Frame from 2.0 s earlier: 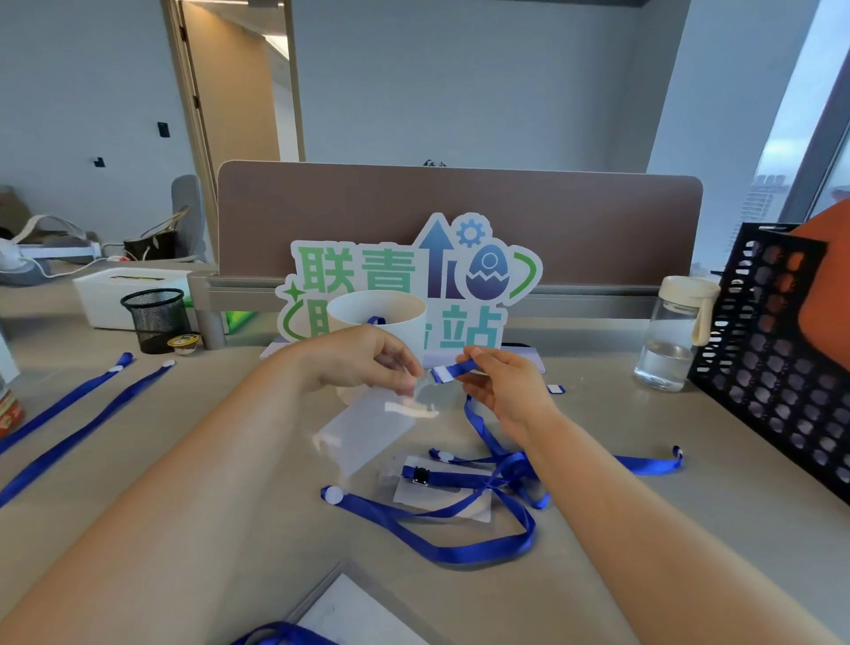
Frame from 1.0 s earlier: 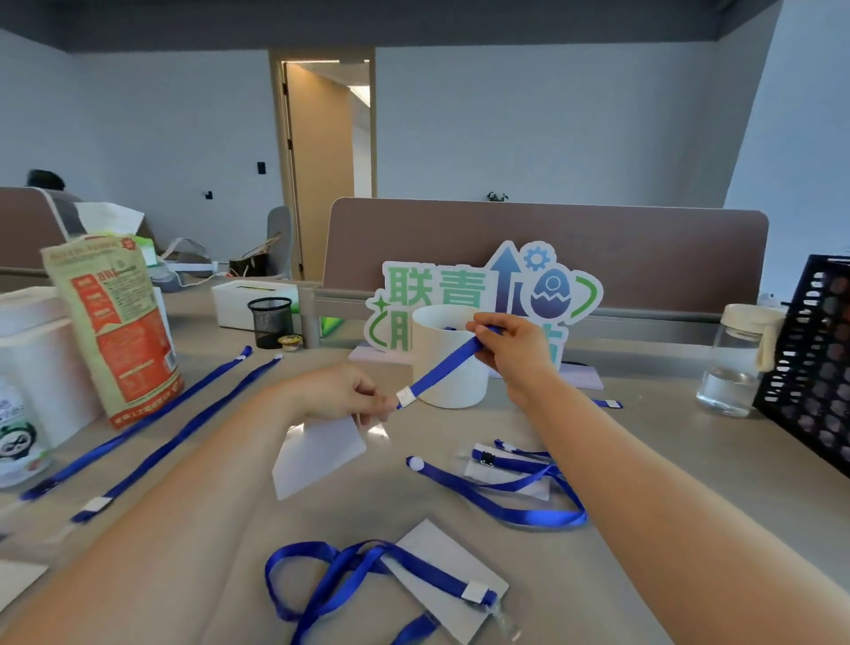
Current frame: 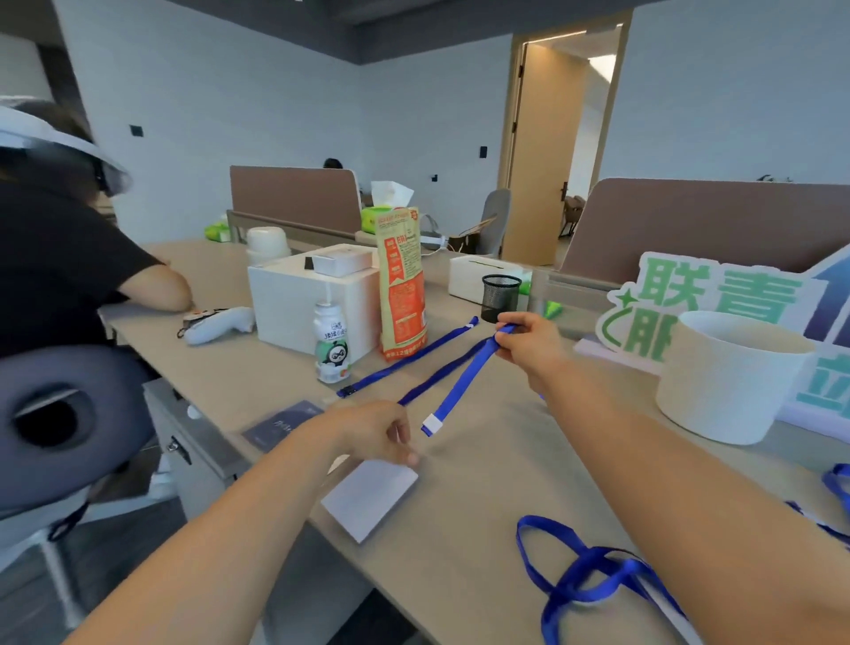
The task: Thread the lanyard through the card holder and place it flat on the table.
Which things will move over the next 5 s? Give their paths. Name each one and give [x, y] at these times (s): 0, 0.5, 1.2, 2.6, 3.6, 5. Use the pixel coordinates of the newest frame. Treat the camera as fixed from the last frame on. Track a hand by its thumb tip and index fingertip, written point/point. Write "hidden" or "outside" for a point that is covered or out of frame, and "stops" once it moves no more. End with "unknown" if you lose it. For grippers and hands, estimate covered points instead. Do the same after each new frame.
clear card holder with blank white card: [369, 496] [350, 499] [370, 502] stops
blue lanyard with white clasp: [470, 374] [445, 386] [452, 380] [484, 388] [476, 384] [467, 383]
left hand: [422, 460]/[408, 442] [399, 464]/[392, 443] [466, 362]/[466, 367] [486, 385]/[489, 374] [475, 393]/[484, 382] [453, 404]/[454, 390]
right hand: [499, 338]/[497, 322] [471, 354]/[475, 338] [480, 339]/[475, 329] [521, 361]/[521, 352] [502, 358]/[492, 339] [476, 374]/[481, 361]

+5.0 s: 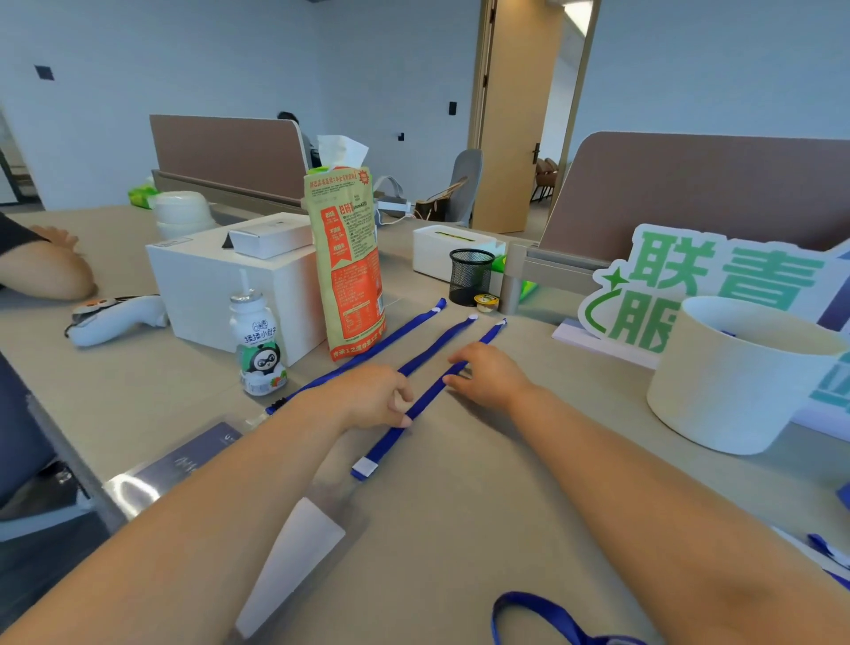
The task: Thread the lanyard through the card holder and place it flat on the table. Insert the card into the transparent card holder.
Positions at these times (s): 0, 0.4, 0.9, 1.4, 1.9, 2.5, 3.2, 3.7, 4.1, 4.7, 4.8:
clear card holder with blank white card: [292, 561] [291, 543] [272, 556] [273, 551] [274, 544] [269, 546] [262, 548] hidden hidden hidden hidden
clear card holder with printed card: [791, 562] [791, 562] [791, 562] [791, 562] [791, 562] [791, 562] [791, 562] [791, 562] [844, 598] [849, 605] [849, 602]
blue lanyard with black buckle: [814, 572] [814, 572] [814, 572] [814, 572] [814, 572] [814, 572] [814, 572] outside outside outside outside
left hand: [413, 420]/[414, 399] [364, 490]/[342, 466] [338, 512]/[313, 491] [323, 497]/[292, 479] [327, 494]/[303, 475] [435, 489]/[422, 485] [702, 549]/[712, 514] [839, 626]/[790, 567] [825, 619]/[804, 527] [814, 612]/[796, 534] [818, 607]/[779, 560]
right hand: [442, 376]/[448, 357] [401, 408]/[429, 402] [388, 423]/[420, 400] [387, 421]/[418, 400] [395, 420]/[426, 398] [496, 427]/[502, 409] outside/[832, 588] outside outside outside outside

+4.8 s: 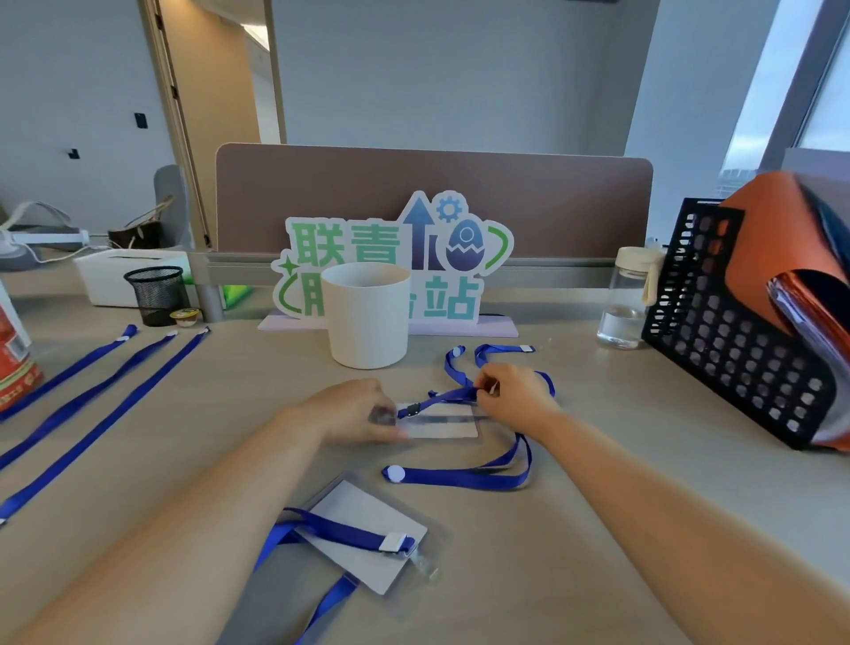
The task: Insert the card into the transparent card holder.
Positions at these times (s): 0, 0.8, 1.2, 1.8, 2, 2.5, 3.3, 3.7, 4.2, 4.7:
clear card holder with printed card: [437, 423] [329, 401] [329, 411] [332, 405] [333, 404] [369, 378] [368, 376] [362, 366] [340, 406] [355, 392]
blue lanyard with black buckle: [494, 459] [500, 414] [489, 464] [486, 466] [487, 468] [491, 478] [494, 474] [493, 480] [498, 489] [447, 403]
left hand: [406, 431]/[397, 418] [391, 336]/[391, 336] [387, 376]/[389, 366] [378, 376]/[377, 365] [379, 372]/[378, 362] [381, 361]/[371, 342] [382, 359]/[378, 349] [380, 356]/[382, 355] [383, 364]/[389, 359] [381, 370]/[383, 362]
right hand: [480, 390]/[475, 389] [473, 347]/[464, 349] [390, 368]/[385, 371] [386, 375]/[383, 378] [386, 369]/[381, 371] [386, 354]/[377, 357] [388, 355]/[388, 354] [392, 350]/[394, 352] [387, 354]/[385, 354] [386, 369]/[383, 371]

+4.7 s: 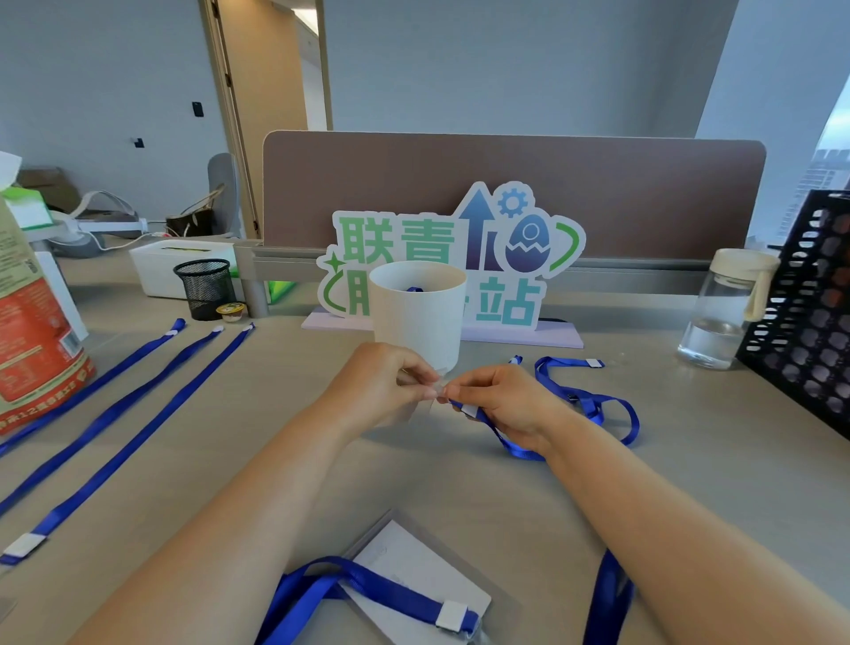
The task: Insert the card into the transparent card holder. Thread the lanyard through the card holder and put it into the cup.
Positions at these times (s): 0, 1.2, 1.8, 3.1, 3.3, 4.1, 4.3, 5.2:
clear card holder with printed card: [404, 411] [422, 369] [424, 377] [369, 422] [377, 432] [333, 383] [338, 381] [325, 376]
blue lanyard with black buckle: [518, 446] [604, 575] [598, 570] [499, 464] [445, 456] [433, 374] [419, 386] [401, 275]
left hand: [436, 393]/[438, 382] [435, 393]/[430, 404] [432, 392]/[435, 406] [403, 344]/[419, 331] [445, 378]/[453, 359] [368, 279]/[383, 320] [363, 272]/[378, 322] [311, 288]/[307, 311]
right hand: [442, 392]/[438, 395] [440, 394]/[434, 395] [439, 395]/[432, 400] [477, 321]/[479, 315] [486, 294]/[483, 288] [459, 353]/[425, 359] [399, 388]/[399, 376] [412, 263]/[413, 268]

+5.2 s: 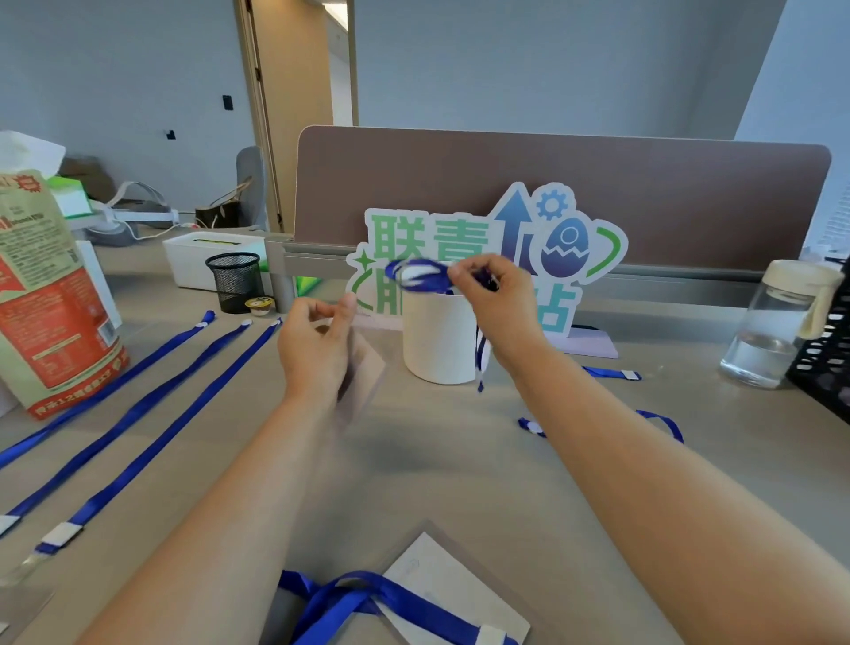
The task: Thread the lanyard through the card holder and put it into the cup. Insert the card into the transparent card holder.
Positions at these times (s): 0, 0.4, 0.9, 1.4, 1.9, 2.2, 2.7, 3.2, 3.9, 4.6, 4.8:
clear card holder with printed card: [359, 379] [360, 356] [372, 361] [395, 369] [568, 393] [577, 391] [572, 377] [567, 382] [485, 374] [406, 394] [406, 393]
blue lanyard with black buckle: [438, 278] [436, 211] [429, 235] [430, 287] stops
blue lanyard with white clasp: [651, 419] [651, 419] [651, 419] [651, 419] [651, 419] [651, 419] [651, 419] [691, 410] [719, 459] [638, 444] [635, 444]
left hand: [348, 288]/[343, 311] [342, 305]/[338, 306] [356, 310]/[354, 311] [385, 313]/[388, 311] [580, 342]/[581, 337] [589, 339]/[583, 334] [583, 327]/[580, 325] [583, 335]/[575, 330] [512, 361]/[495, 343] [444, 392]/[419, 364] [443, 399]/[422, 366]
right hand: [452, 266]/[454, 271] [451, 207]/[447, 202] [442, 233]/[436, 232] [468, 287]/[465, 294] [664, 362]/[663, 374] [665, 384]/[649, 377] [650, 367]/[639, 359] [640, 347]/[648, 332] [564, 344]/[545, 329] [459, 369]/[458, 375] [454, 366]/[457, 360]

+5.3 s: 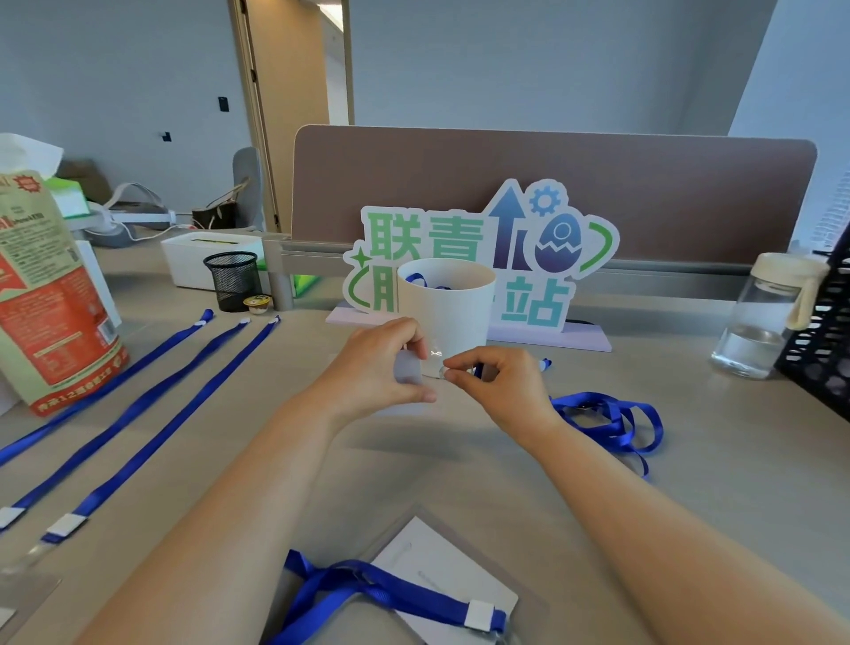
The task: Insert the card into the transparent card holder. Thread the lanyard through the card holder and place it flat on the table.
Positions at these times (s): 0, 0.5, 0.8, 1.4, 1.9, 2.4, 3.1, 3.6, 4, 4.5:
clear card holder with printed card: [404, 379] [392, 392] [391, 395] [394, 396] [383, 409] [380, 410] [371, 412] [339, 383] [373, 397] [328, 396]
blue lanyard with white clasp: [607, 420] [607, 420] [606, 420] [606, 419] [601, 417] [599, 418] [601, 418] [557, 415] [592, 390] [566, 298]
left hand: [439, 396]/[424, 361] [433, 377]/[418, 361] [436, 377]/[407, 362] [437, 380]/[424, 372] [430, 390]/[426, 391] [429, 385]/[427, 385] [431, 376]/[418, 378] [405, 303]/[378, 333] [455, 322]/[433, 353] [398, 310]/[363, 351]
right hand: [445, 368]/[441, 363] [445, 379]/[449, 361] [444, 381]/[446, 360] [439, 377]/[455, 361] [433, 383]/[455, 368] [437, 377]/[454, 367] [439, 368]/[449, 347] [504, 334]/[498, 332] [617, 299]/[589, 292] [615, 264]/[566, 253]

